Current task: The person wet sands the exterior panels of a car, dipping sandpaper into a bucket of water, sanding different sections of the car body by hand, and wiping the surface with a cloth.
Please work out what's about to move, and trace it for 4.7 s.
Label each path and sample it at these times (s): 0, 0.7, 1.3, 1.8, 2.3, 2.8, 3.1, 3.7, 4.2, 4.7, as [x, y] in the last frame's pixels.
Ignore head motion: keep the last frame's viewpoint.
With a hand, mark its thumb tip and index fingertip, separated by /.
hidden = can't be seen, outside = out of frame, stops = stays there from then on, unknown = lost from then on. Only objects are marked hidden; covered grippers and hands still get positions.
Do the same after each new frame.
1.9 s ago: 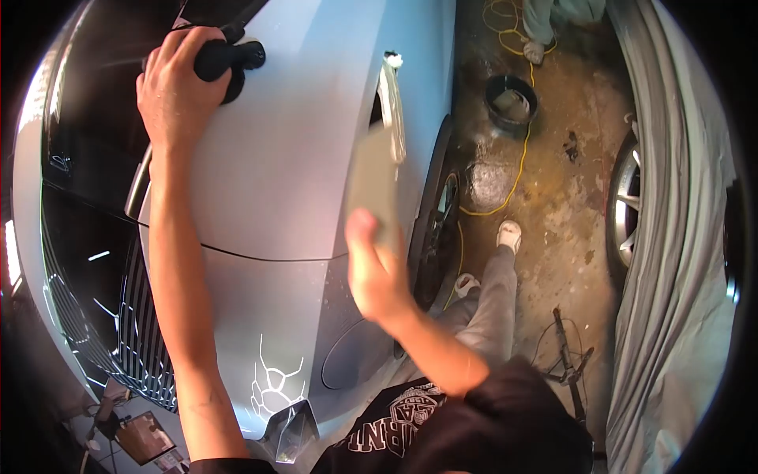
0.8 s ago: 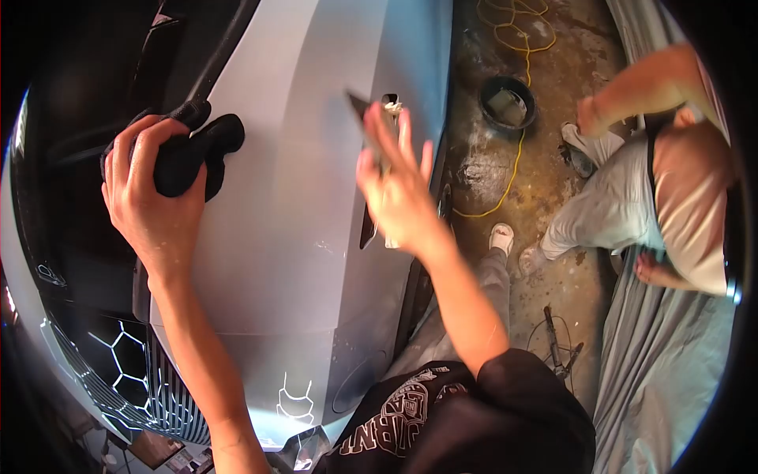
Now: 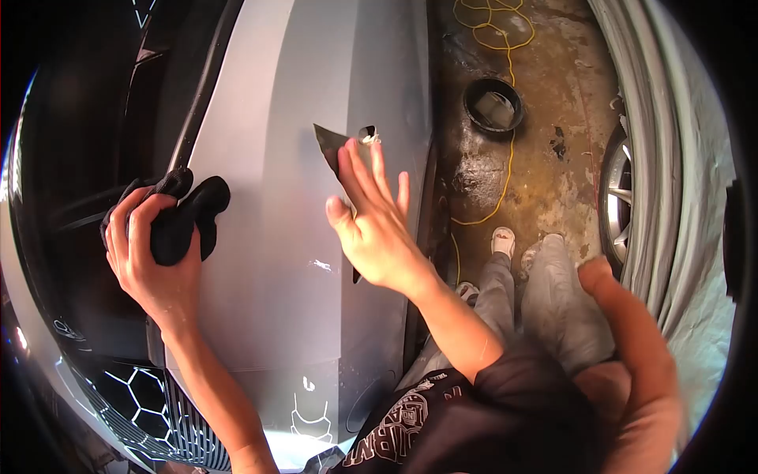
gray-green sandpaper sheet: [332, 149] [357, 111] [342, 144] [343, 174] [410, 78] [336, 201] [348, 187] [403, 78] [354, 270] [332, 224]
black cloth: [181, 220] [182, 216] [177, 213] [180, 211] [177, 210] [180, 213] [181, 213] [177, 214] [184, 200] [186, 193]
left hand: [180, 220]/[163, 200] [180, 220]/[164, 198] [178, 217]/[162, 195] [177, 213]/[162, 191] [177, 215]/[162, 192] [177, 209]/[158, 186] [178, 211]/[162, 191] [176, 210]/[162, 192] [178, 198]/[160, 173] [178, 190]/[161, 165]
right hand: [323, 200]/[350, 154] [336, 131]/[367, 114] [339, 188]/[357, 142] [340, 213]/[352, 158] [413, 86]/[393, 106] [336, 256]/[352, 197] [344, 230]/[352, 182] [407, 72]/[416, 115] [349, 320]/[364, 271] [324, 279]/[345, 220]

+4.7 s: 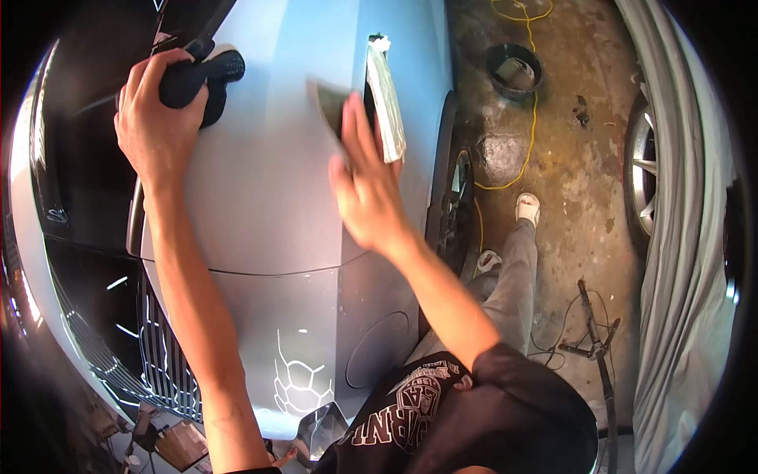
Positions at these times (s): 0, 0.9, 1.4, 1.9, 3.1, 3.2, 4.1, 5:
gray-green sandpaper sheet: [332, 113] [334, 96] [340, 130] [333, 148] [338, 160] [337, 104] [370, 196] [398, 197]
black cloth: [199, 81] [201, 80] [200, 77] [205, 73] [207, 68] [210, 64] [212, 91] [212, 73]
left hand: [193, 79]/[182, 55] [195, 78]/[183, 52] [195, 77]/[184, 51] [197, 73]/[186, 49] [201, 66]/[192, 42] [182, 69]/[176, 51] [197, 75]/[193, 55] [202, 67]/[192, 42]
right hand: [321, 168]/[346, 113] [330, 137]/[355, 95] [331, 175]/[359, 128] [336, 198]/[352, 140] [336, 201]/[359, 151] [336, 136]/[359, 93] [369, 237]/[380, 183] [393, 230]/[410, 191]

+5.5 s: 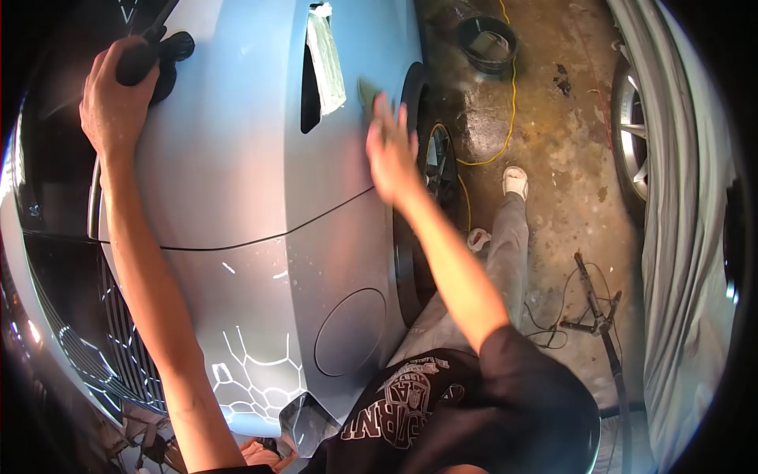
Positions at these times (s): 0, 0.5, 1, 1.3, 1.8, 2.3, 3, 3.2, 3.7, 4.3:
gray-green sandpaper sheet: [368, 101] [381, 80] [373, 147] [392, 65] [387, 108] [384, 90] [311, 182] [352, 167] [414, 174] [331, 202]
black cloth: [152, 62] [150, 71] [148, 84] [143, 90] [140, 95] [141, 104] [149, 75] [153, 64] [163, 49] [161, 63]
left hand: [148, 61]/[137, 41] [147, 62]/[137, 45] [141, 78]/[130, 63] [137, 81]/[124, 68] [133, 89]/[120, 71] [131, 98]/[119, 82] [142, 73]/[133, 52] [148, 65]/[138, 44] [154, 48]/[146, 26] [158, 45]/[154, 34]
right hand: [368, 126]/[380, 100] [380, 98]/[392, 80] [374, 173]/[386, 139] [388, 78]/[400, 68] [388, 136]/[397, 114] [385, 107]/[396, 89] [318, 231]/[331, 173] [334, 209]/[357, 165] [437, 188]/[434, 178] [315, 239]/[341, 195]

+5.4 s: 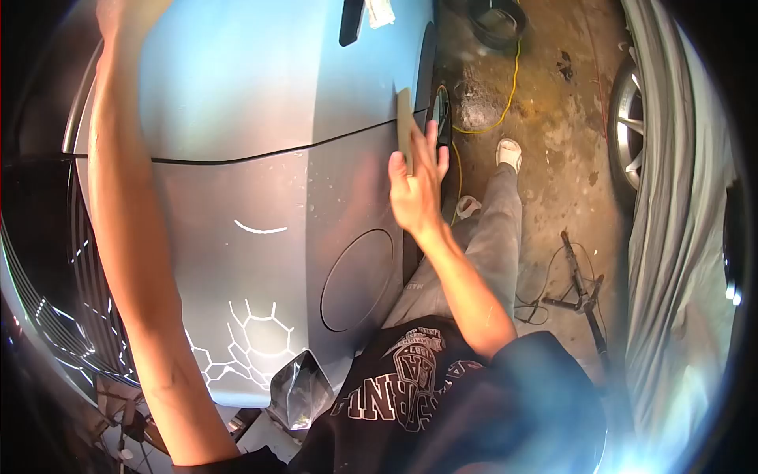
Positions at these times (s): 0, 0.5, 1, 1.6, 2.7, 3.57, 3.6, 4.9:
gray-green sandpaper sheet: [405, 124] [377, 128] [413, 81] [419, 72] [422, 44] [401, 110] [395, 115] [405, 52]
right hand: [386, 151]/[404, 118] [369, 162]/[374, 120] [396, 100]/[408, 76] [412, 94]/[417, 73] [415, 54]/[422, 39] [398, 121]/[406, 87] [392, 142]/[400, 104] [389, 73]/[401, 53]

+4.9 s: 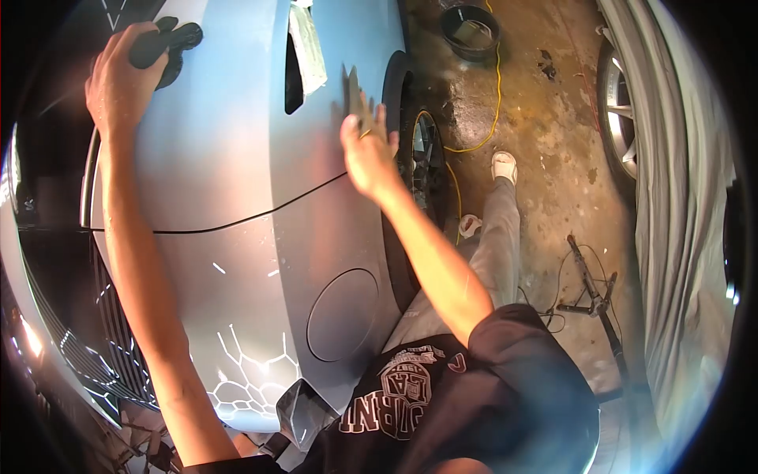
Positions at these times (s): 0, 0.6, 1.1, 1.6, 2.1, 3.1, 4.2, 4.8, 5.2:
gray-green sandpaper sheet: [356, 97] [386, 148] [270, 188] [279, 186] [336, 104] [279, 176] [273, 145] [265, 19] [263, 13]
left hand: [156, 49]/[149, 31] [154, 44]/[151, 30] [153, 47]/[154, 30] [154, 46]/[152, 34] [154, 47]/[151, 31] [153, 48]/[152, 31] [163, 51]/[158, 30] [163, 59]/[156, 36] [163, 64]/[157, 36]
right hand: [343, 122]/[356, 98] [388, 160]/[393, 150] [286, 235]/[282, 185] [282, 238]/[287, 188] [324, 128]/[339, 89] [277, 224]/[281, 167] [267, 192]/[282, 138] [259, 28]/[277, 15] [252, 33]/[276, 18]

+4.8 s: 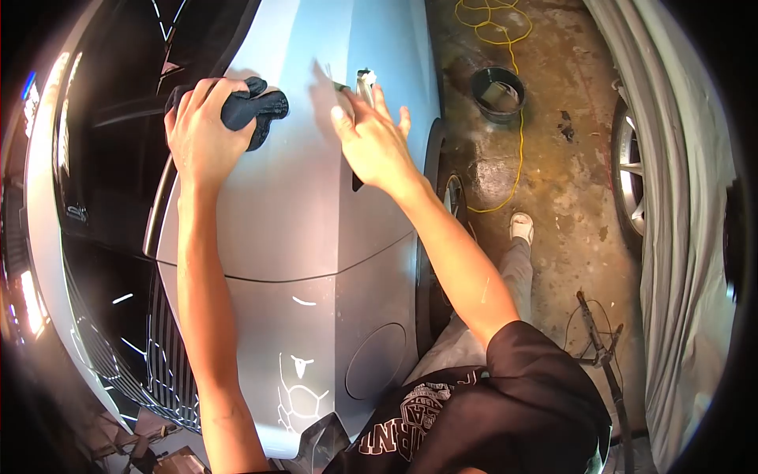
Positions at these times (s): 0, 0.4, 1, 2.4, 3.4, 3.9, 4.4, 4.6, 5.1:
gray-green sandpaper sheet: [341, 97] [337, 88] [367, 68] [377, 76] [403, 24] [352, 121] [379, 39] [363, 80] [346, 89]
right hand: [338, 109]/[349, 91] [330, 111]/[345, 92] [343, 64]/[367, 75] [365, 68]/[367, 71] [411, 10]/[394, 44] [340, 137]/[345, 107] [379, 19]/[379, 52] [362, 82]/[365, 105] [342, 107]/[343, 91]

